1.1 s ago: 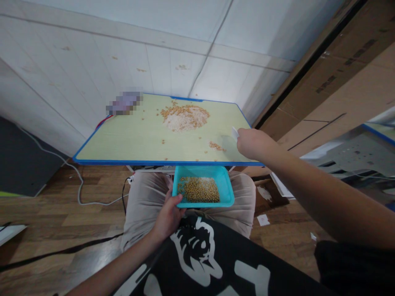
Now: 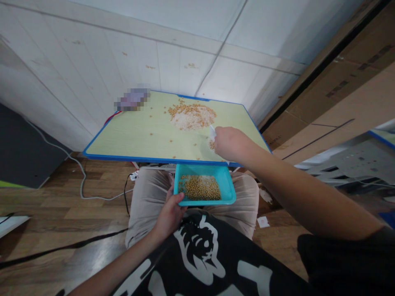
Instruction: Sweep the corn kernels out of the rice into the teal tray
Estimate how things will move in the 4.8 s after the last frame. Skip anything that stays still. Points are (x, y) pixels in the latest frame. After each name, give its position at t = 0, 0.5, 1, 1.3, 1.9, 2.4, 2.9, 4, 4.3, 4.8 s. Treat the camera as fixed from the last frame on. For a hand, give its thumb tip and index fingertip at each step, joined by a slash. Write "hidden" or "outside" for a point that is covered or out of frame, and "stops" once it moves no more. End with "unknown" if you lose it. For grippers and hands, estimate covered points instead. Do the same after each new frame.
white plastic scraper card: (214, 133) (209, 135) (205, 137) (203, 119) (141, 137) (169, 141) (194, 146) (206, 146) (203, 130) (204, 133)
small cluster of corn kernels: (212, 146) (207, 145) (202, 148) (197, 148) (197, 148) (197, 148) (203, 152) (206, 155) (205, 149) (205, 149)
right hand: (218, 141)/(215, 141) (211, 142)/(210, 141) (207, 140)/(207, 138) (201, 116)/(203, 113) (155, 127)/(152, 133) (183, 135)/(177, 141) (206, 142)/(201, 146) (216, 139)/(206, 143) (219, 122)/(213, 127) (214, 129)/(207, 129)

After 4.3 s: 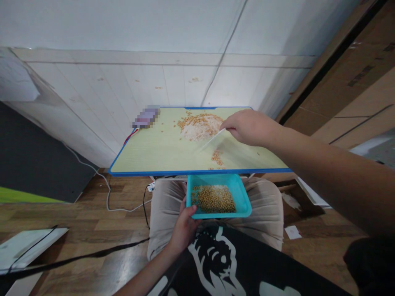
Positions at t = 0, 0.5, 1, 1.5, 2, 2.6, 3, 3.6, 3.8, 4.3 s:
white plastic scraper card: (212, 139) (214, 142) (214, 137) (214, 135) (219, 141) (219, 146) (219, 149) (219, 151) stops
small cluster of corn kernels: (217, 158) (217, 158) (217, 158) (217, 158) (216, 157) (216, 160) (215, 161) (216, 163) stops
right hand: (227, 129)/(222, 134) (223, 136)/(216, 137) (224, 134)/(217, 132) (220, 135)/(217, 129) (219, 140)/(215, 132) (219, 144)/(214, 140) (218, 146)/(214, 144) (218, 150)/(215, 147) (219, 150)/(215, 149) (219, 152)/(215, 151)

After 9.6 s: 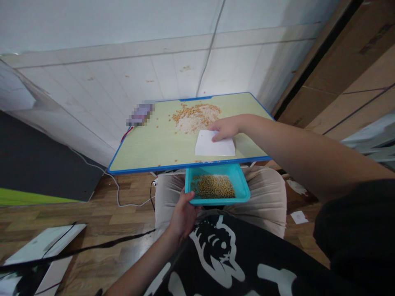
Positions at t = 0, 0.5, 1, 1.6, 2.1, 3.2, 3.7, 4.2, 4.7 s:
teal plastic tray: (217, 184) (216, 184) (216, 183) (216, 183) (214, 184) (192, 184) (172, 184) (174, 182) (187, 186)
white plastic scraper card: (215, 144) (214, 147) (216, 148) (217, 150) (214, 145) (192, 144) (176, 150) (176, 151) (195, 150)
left hand: (195, 191)/(196, 181) (194, 191)/(195, 180) (195, 191)/(195, 180) (194, 191)/(195, 180) (194, 191)/(194, 181) (171, 192)/(174, 182) (151, 194)/(154, 188) (152, 194)/(156, 185) (165, 195)/(167, 184)
right hand: (213, 142)/(210, 141) (212, 147)/(209, 146) (211, 149)/(208, 149) (213, 152)/(209, 151) (213, 146)/(209, 143) (190, 141)/(187, 137) (176, 148)/(173, 145) (175, 149)/(171, 145) (199, 148)/(197, 145)

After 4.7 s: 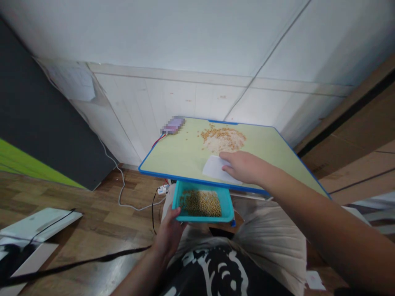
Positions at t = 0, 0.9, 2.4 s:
teal plastic tray: (202, 202) (219, 207) (233, 214)
white plastic scraper card: (218, 169) (248, 165) (245, 157)
left hand: (181, 206)/(182, 195) (199, 212)/(200, 199) (214, 219)/(210, 204)
right hand: (224, 168)/(221, 164) (259, 169)/(249, 166) (253, 161)/(248, 157)

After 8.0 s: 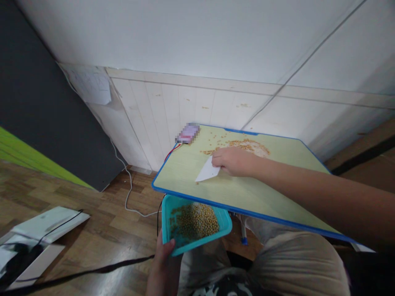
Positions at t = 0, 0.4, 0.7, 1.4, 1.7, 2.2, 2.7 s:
teal plastic tray: (195, 223) (200, 224) (206, 225) (218, 230) (217, 229) stops
white plastic scraper card: (209, 169) (217, 172) (216, 147) (203, 148) (207, 155) (209, 164) (210, 147)
larger batch of corn kernels: (210, 152) (210, 152) (210, 152) (210, 154) (213, 159) (214, 168) (215, 171)
left hand: (174, 235)/(175, 219) (179, 236)/(179, 219) (182, 236)/(183, 219) (192, 238)/(192, 219) (192, 236)/(191, 217) stops
right hand: (219, 165)/(219, 172) (228, 166)/(227, 173) (226, 146)/(222, 149) (215, 147)/(210, 149) (220, 152)/(215, 155) (225, 160)/(219, 163) (222, 146)/(217, 149)

